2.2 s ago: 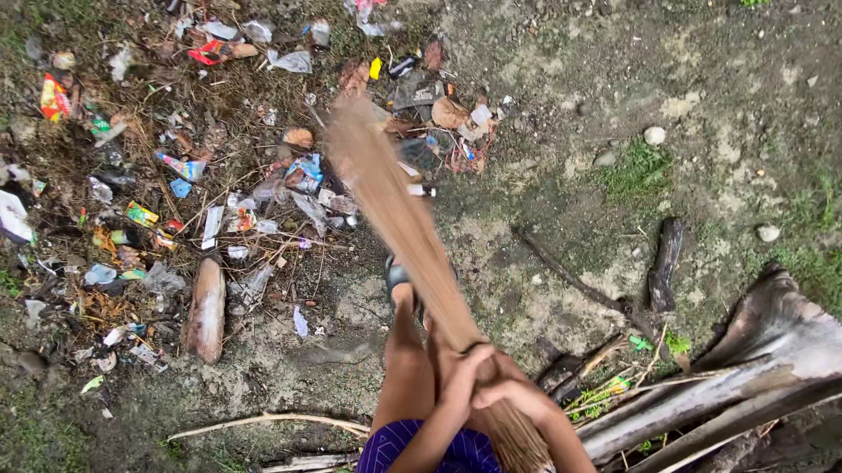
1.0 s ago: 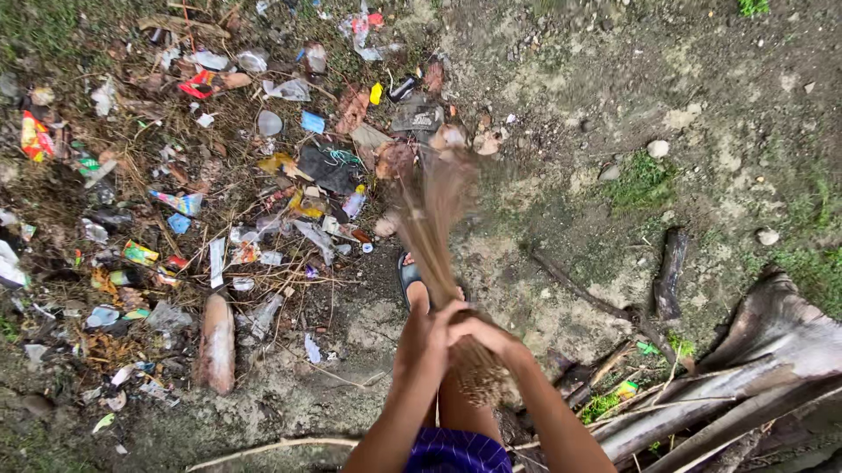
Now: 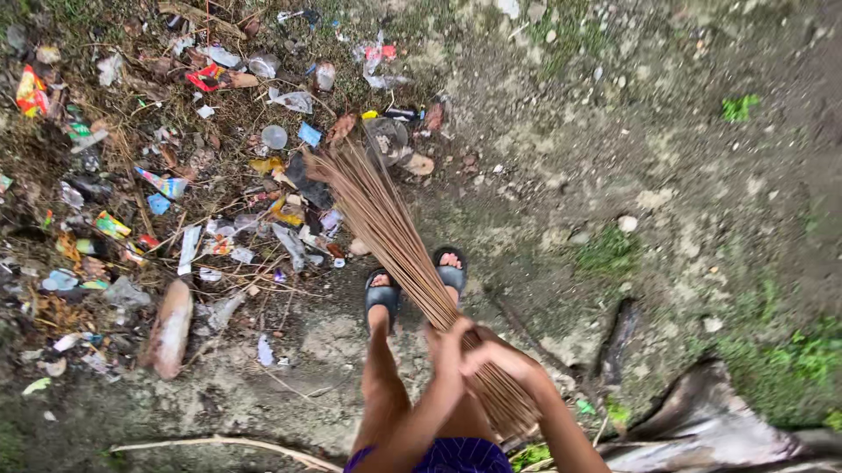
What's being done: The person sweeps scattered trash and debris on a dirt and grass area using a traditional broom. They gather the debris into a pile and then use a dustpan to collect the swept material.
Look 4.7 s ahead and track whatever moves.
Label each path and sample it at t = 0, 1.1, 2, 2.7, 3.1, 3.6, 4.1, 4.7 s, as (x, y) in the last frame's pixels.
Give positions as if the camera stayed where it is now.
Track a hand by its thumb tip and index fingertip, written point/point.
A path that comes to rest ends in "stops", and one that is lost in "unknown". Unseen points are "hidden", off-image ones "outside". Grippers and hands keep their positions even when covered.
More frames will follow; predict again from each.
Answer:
brown stick broom: (414, 273) (510, 226) (380, 195) (411, 144) (435, 116) (357, 132) (292, 89) (353, 98)
left hand: (465, 318)/(452, 310) (541, 272)/(540, 266) (451, 229)/(436, 231) (473, 154)/(458, 165) (470, 139)/(477, 137) (397, 148)/(401, 146) (353, 70)/(352, 93) (385, 91)/(379, 102)
right hand: (466, 364)/(463, 330) (534, 313)/(528, 297) (456, 266)/(449, 248) (493, 170)/(475, 176) (468, 136)/(462, 139) (387, 143)/(398, 148) (368, 76)/(369, 86) (377, 107)/(384, 127)

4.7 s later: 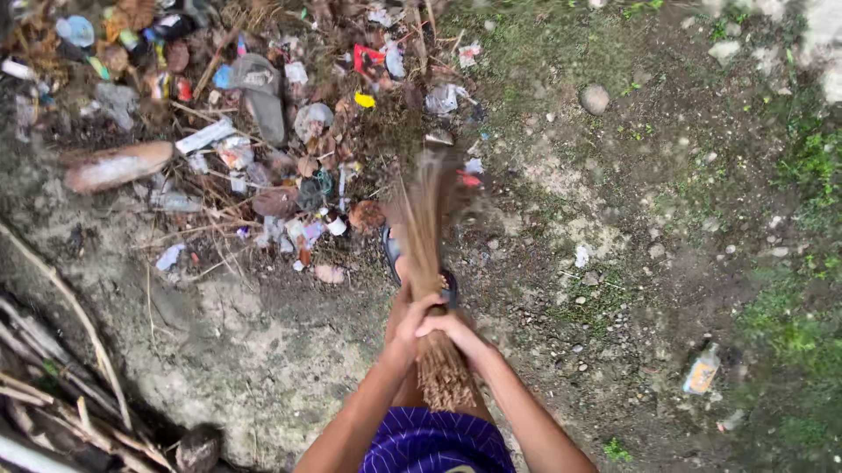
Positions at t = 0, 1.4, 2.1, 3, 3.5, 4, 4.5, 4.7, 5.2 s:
brown stick broom: (425, 276) (429, 240) (445, 265) (445, 242) (484, 265) (543, 225) (481, 204) (525, 172) (461, 147)
left hand: (447, 297)/(437, 282) (446, 269)/(443, 270) (470, 294)/(474, 296) (471, 270)/(434, 242) (496, 294)/(498, 291) (586, 285)/(561, 269) (523, 235)/(504, 232) (600, 236)/(569, 221) (514, 181)/(503, 183)
right hand: (429, 329)/(420, 324) (439, 291)/(431, 300) (476, 323)/(465, 318) (469, 306)/(456, 291) (485, 323)/(478, 310) (579, 332)/(565, 304) (534, 272)/(532, 248) (606, 284)/(588, 254) (526, 208)/(520, 196)

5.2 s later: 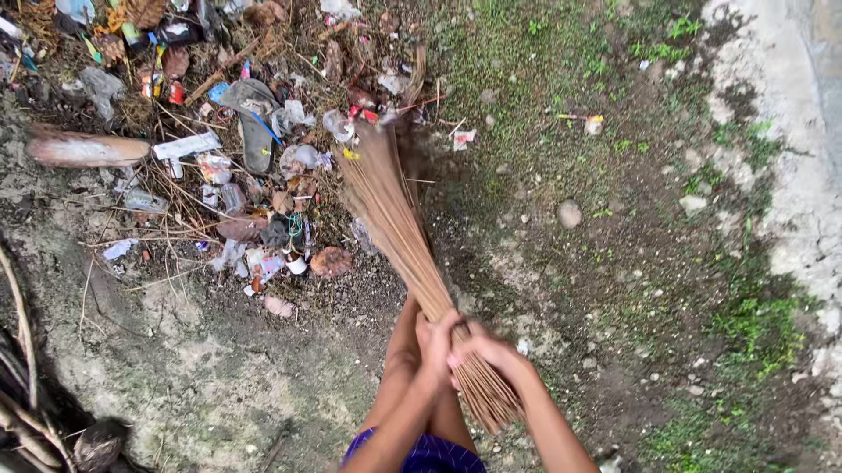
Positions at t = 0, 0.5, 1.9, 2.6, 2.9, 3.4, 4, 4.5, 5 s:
brown stick broom: (420, 269) (494, 253) (565, 141) (568, 167) (502, 183) (804, 246) (755, 215) (800, 181) outside
left hand: (459, 316)/(452, 309) (505, 284)/(515, 287) (589, 183)/(586, 181) (571, 213)/(583, 209) (539, 213)/(542, 214) (819, 304)/(801, 300) (775, 255)/(755, 253) (813, 208)/(802, 214) outside
right hand: (457, 359)/(461, 331) (483, 310)/(476, 313) (596, 216)/(579, 215) (579, 239)/(568, 232) (556, 266)/(545, 240) (785, 318)/(753, 316) (791, 281)/(762, 268) (822, 220)/(799, 226) outside

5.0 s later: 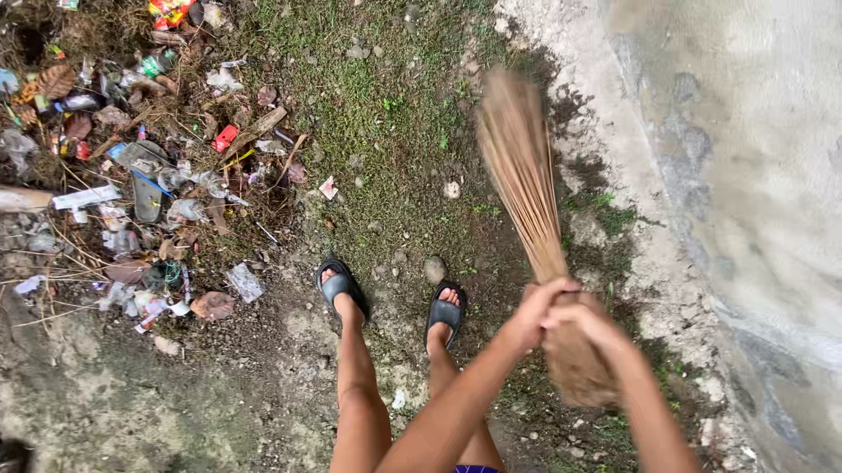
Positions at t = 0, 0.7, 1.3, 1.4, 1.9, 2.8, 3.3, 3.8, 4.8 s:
brown stick broom: (542, 247) (423, 270) (274, 257) (290, 234) (243, 225) (274, 27) (203, 61) (201, 28) outside
left hand: (566, 287)/(571, 287) (437, 313)/(443, 308) (322, 292)/(321, 278) (317, 274)/(326, 261) (270, 236)/(281, 237) (306, 31)/(313, 49) (248, 44)/(256, 73) (228, 15)/(243, 27) outside
right hand: (544, 323)/(545, 313) (414, 345)/(419, 337) (315, 332)/(324, 310) (301, 312)/(308, 294) (257, 269)/(283, 254) (305, 60)/(324, 75) (230, 43)/(254, 63) (208, 10)/(235, 33) outside

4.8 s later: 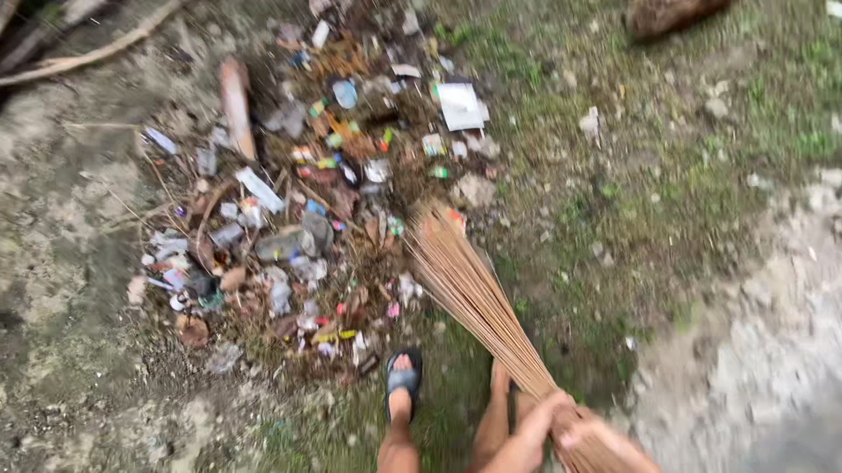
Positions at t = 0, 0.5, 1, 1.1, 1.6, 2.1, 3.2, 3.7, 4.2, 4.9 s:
brown stick broom: (508, 342) (501, 304) (557, 279) (525, 289) (586, 249) (531, 224) (600, 108) (584, 142) (572, 98) (574, 48)
left hand: (563, 394)/(561, 393) (530, 321)/(529, 320) (584, 303)/(579, 302) (551, 306)/(551, 303) (635, 272)/(624, 275) (582, 231)/(556, 244) (663, 110)/(646, 122) (637, 130)/(630, 144) (596, 91)/(600, 95) (604, 43)/(602, 51)
right hand: (559, 428)/(547, 417) (534, 342)/(524, 342) (575, 318)/(562, 318) (552, 324)/(540, 326) (645, 301)/(626, 301) (596, 247)/(577, 250) (673, 141)/(656, 149) (662, 136)/(640, 151) (605, 107)/(598, 128) (605, 77)/(599, 93)

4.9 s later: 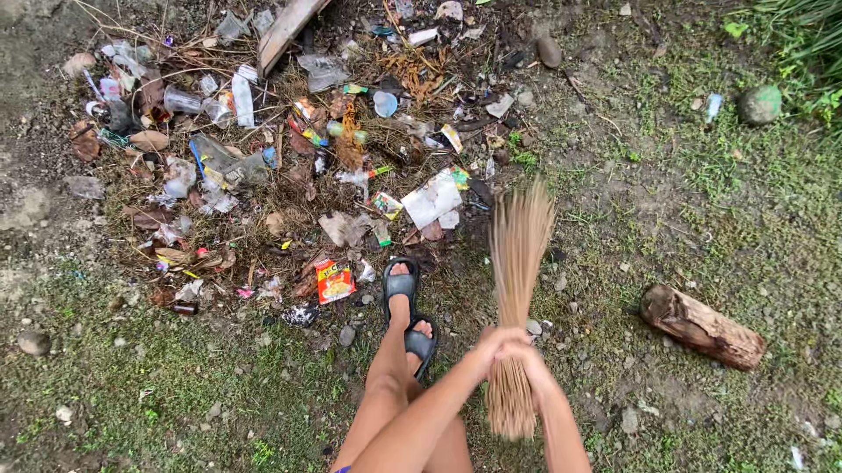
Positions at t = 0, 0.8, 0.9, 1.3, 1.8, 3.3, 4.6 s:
brown stick broom: (513, 309) (466, 253) (435, 242) (498, 227) (465, 193) (527, 134) (541, 170)
left hand: (524, 340)/(522, 340) (487, 274)/(490, 282) (456, 255)/(454, 259) (548, 291)/(520, 279) (514, 207)/(509, 210) (614, 151)/(571, 161) (611, 211)/(586, 213)
right hand: (500, 361)/(496, 358) (475, 292)/(461, 302) (447, 286)/(434, 282) (534, 316)/(523, 315) (502, 224)/(498, 238) (621, 189)/(602, 190) (594, 217)/(577, 234)

